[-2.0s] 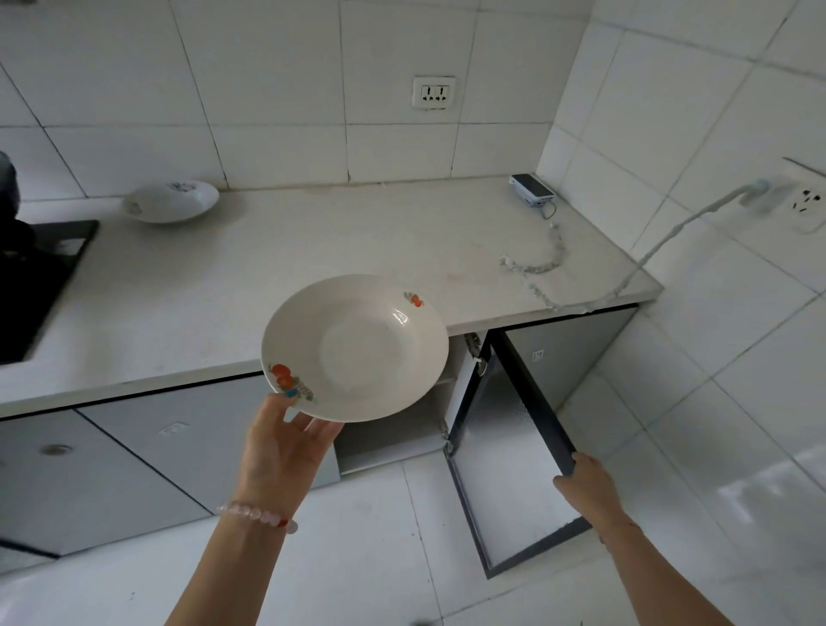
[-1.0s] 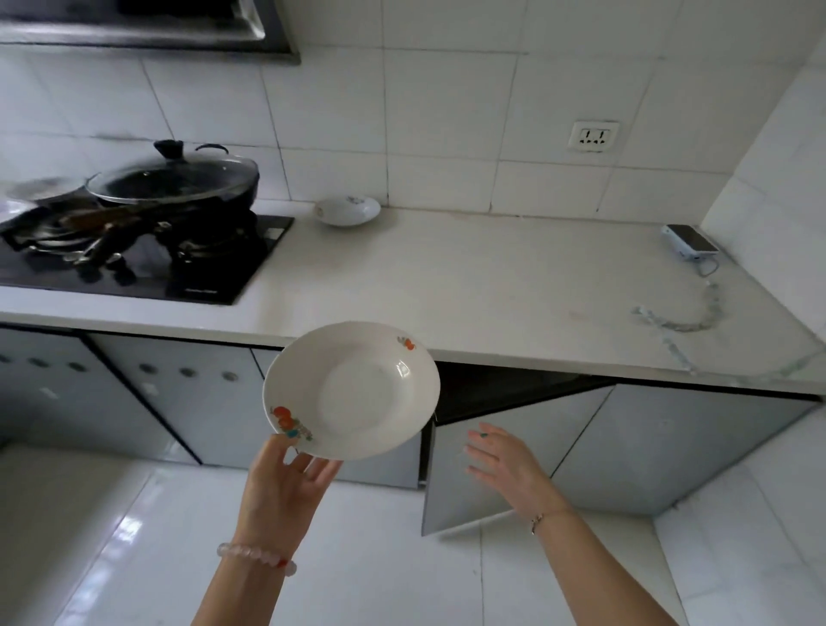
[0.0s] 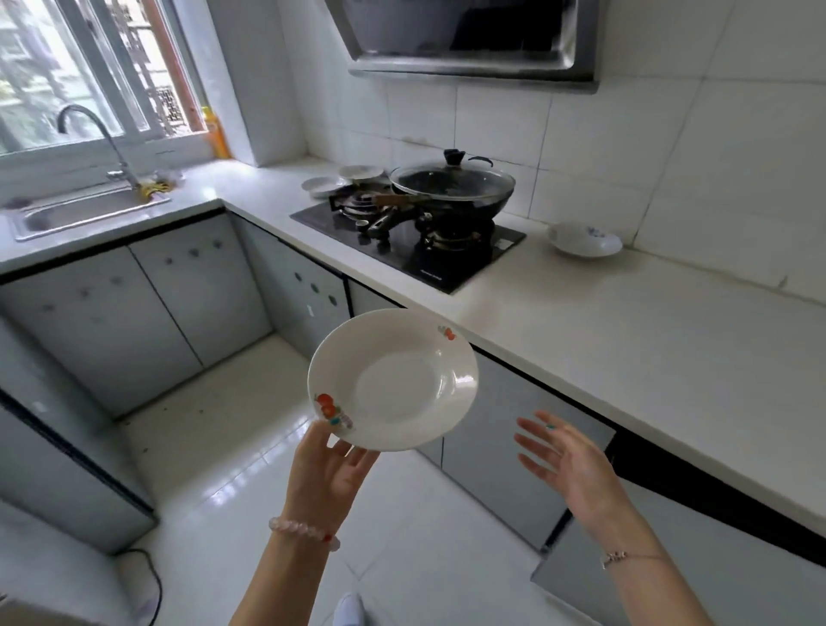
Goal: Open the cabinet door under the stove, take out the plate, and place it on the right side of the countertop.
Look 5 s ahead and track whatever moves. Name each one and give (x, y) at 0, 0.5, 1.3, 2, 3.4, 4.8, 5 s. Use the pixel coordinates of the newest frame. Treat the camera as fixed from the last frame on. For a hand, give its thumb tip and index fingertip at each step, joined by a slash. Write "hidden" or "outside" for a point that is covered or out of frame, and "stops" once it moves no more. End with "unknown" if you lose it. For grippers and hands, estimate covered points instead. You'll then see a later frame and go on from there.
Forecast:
round white plate with orange fruit print: (392, 378) (283, 316) (219, 269) (224, 221) (270, 202) (285, 197) (285, 197)
left hand: (350, 424)/(357, 404) (237, 347)/(251, 341) (180, 288)/(193, 288) (199, 233)/(204, 233) (251, 202)/(258, 205) (265, 207)/(269, 206) (266, 206)/(269, 206)
right hand: (547, 427)/(531, 413) (418, 346)/(406, 337) (319, 277)/(312, 272) (308, 214)/(303, 212) (312, 185)/(310, 183) (318, 183)/(316, 181) (320, 183)/(318, 181)

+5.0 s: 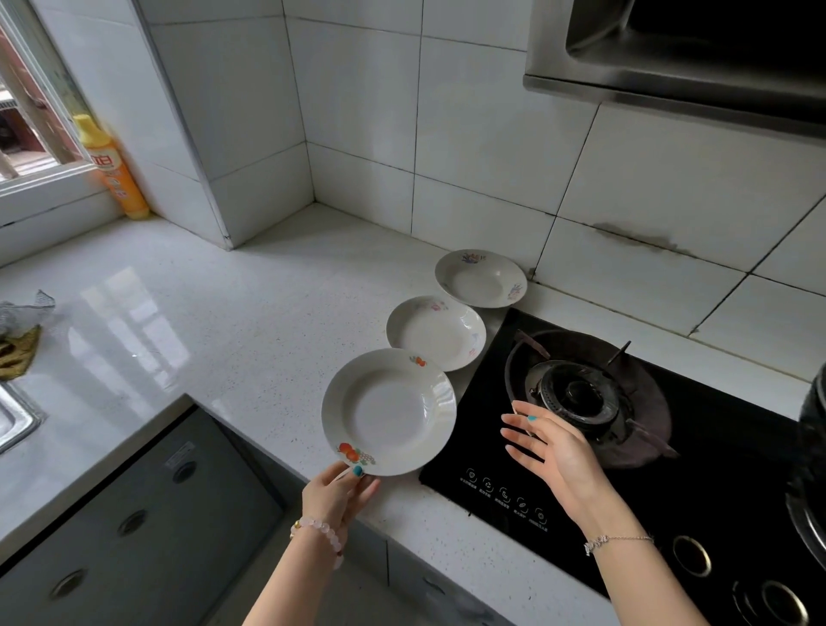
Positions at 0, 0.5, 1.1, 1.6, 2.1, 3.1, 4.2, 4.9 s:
left hand: (362, 472)/(363, 460) (339, 470)/(344, 462) (311, 436)/(325, 425) (352, 407)/(355, 406) (418, 443)/(388, 385) outside outside outside
right hand: (526, 417)/(511, 404) (520, 417)/(503, 402) (504, 412)/(488, 400) (541, 407)/(527, 390) (605, 426)/(629, 379) outside outside outside

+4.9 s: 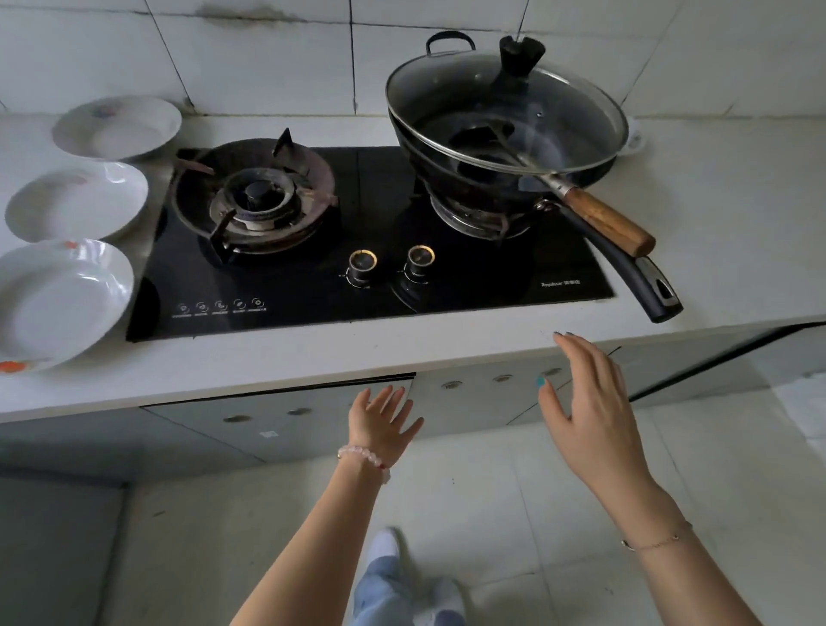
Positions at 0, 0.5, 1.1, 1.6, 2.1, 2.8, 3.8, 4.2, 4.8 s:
grey cabinet door with three vents: (290, 423) (290, 429) (273, 469) (264, 531) (186, 565) (141, 589) stops
grey cabinet door with three vents: (490, 394) (490, 394) (490, 394) (490, 394) (490, 394) (490, 394) (490, 394) (511, 399) (525, 430)
left hand: (374, 389)/(399, 386) (400, 405)/(412, 398) (362, 564)/(372, 554) outside outside outside (190, 520)/(247, 471) (222, 531)/(279, 486) (213, 551)/(269, 512)
right hand: (545, 384)/(555, 337) (561, 388)/(574, 339) (576, 448)/(584, 395) (571, 489)/(580, 429) (504, 549)/(517, 482) (431, 599)/(446, 531) (466, 395)/(440, 392) (475, 363)/(434, 361) (516, 455)/(479, 454)

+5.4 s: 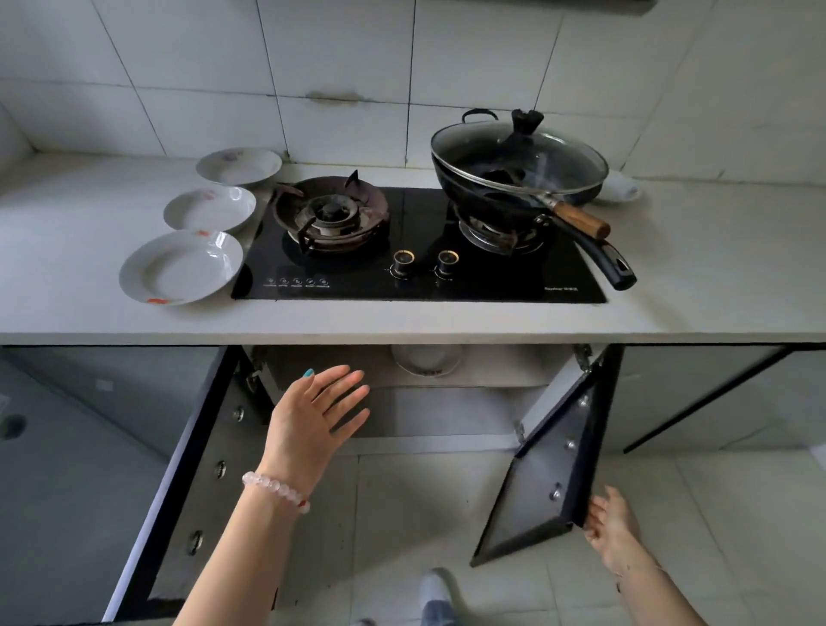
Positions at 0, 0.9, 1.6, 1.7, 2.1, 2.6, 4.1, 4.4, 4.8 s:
scalloped white plate with red pattern: (427, 358) (427, 358) (427, 358) (427, 358) (427, 358) (427, 358) (406, 409) (404, 382) (414, 325)
grey cabinet door with three vents: (558, 458) (611, 478) (636, 470) stops
left hand: (315, 374)/(349, 369) (346, 385)/(371, 384) (376, 373)/(399, 371) (373, 374)/(396, 371) (342, 392)/(365, 384) (344, 408)/(361, 402) (320, 435)/(341, 427) (310, 424)/(333, 416) (368, 367)/(374, 351)
right hand: (608, 490)/(584, 500) (712, 535)/(712, 548) (686, 482)/(700, 471) (637, 457)/(640, 443) (494, 418)/(484, 418) (444, 390)/(436, 392) (433, 461)/(430, 453) (439, 438)/(434, 429) (454, 380)/(448, 373)

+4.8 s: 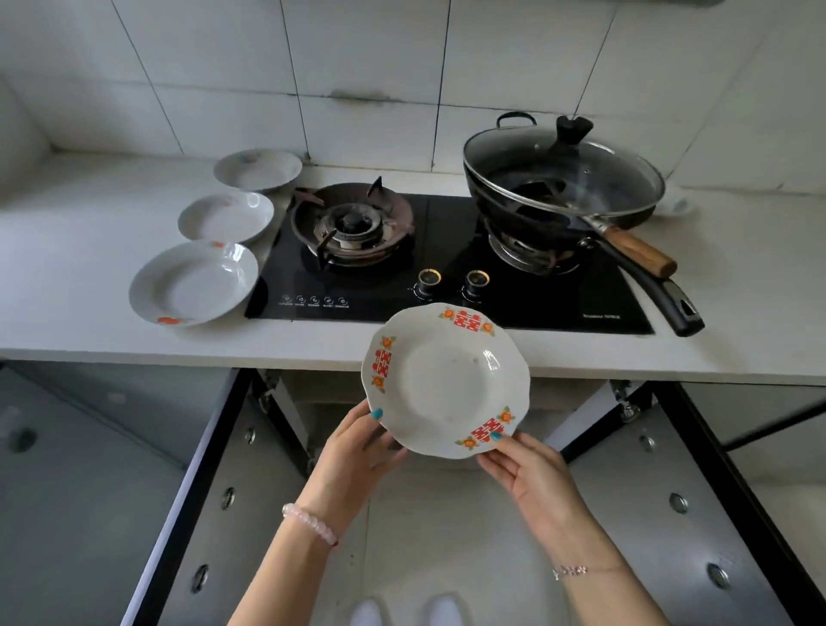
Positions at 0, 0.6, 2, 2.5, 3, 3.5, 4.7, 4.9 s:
scalloped white plate with red pattern: (445, 379) (472, 354) (456, 370) (443, 367) (348, 350) (113, 370) (172, 407) (198, 416)
grey cabinet door with three vents: (226, 503) (226, 503) (226, 503) (226, 503) (226, 503) (222, 550) (336, 488) (391, 498)
grey cabinet door with three vents: (678, 510) (678, 510) (670, 519) (649, 521) (557, 456) (548, 452) stops
left hand: (390, 418)/(396, 395) (434, 391)/(435, 360) (410, 411)/(419, 385) (394, 409)/(409, 383) (305, 401)/(311, 372) (75, 450)/(80, 429) (144, 490)/(142, 463) (166, 499)/(165, 470)
right hand: (487, 435)/(479, 426) (527, 411)/(510, 399) (767, 581)/(824, 551) (703, 577)/(722, 577) (498, 490)/(491, 457) (227, 544)/(186, 510) (349, 459)/(333, 461) (345, 409)/(323, 416)

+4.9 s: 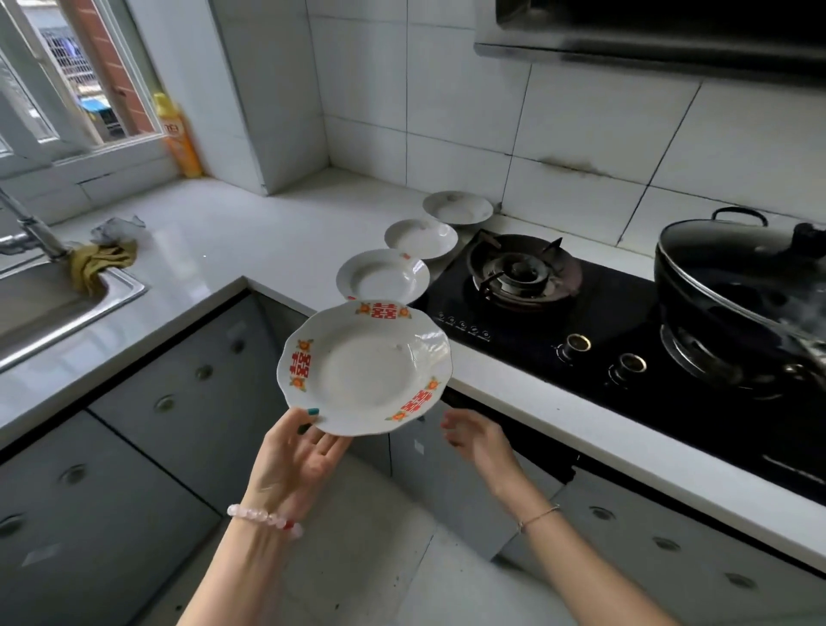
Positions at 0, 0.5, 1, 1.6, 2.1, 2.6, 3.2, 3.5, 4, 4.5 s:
scalloped white plate with red pattern: (364, 368) (494, 408) (748, 610) outside outside outside outside outside outside outside
left hand: (323, 415)/(327, 397) (439, 433)/(457, 421) (587, 507)/(616, 504) outside outside outside outside outside outside outside
right hand: (457, 422)/(438, 419) (547, 459)/(536, 445) outside outside outside outside outside outside outside outside

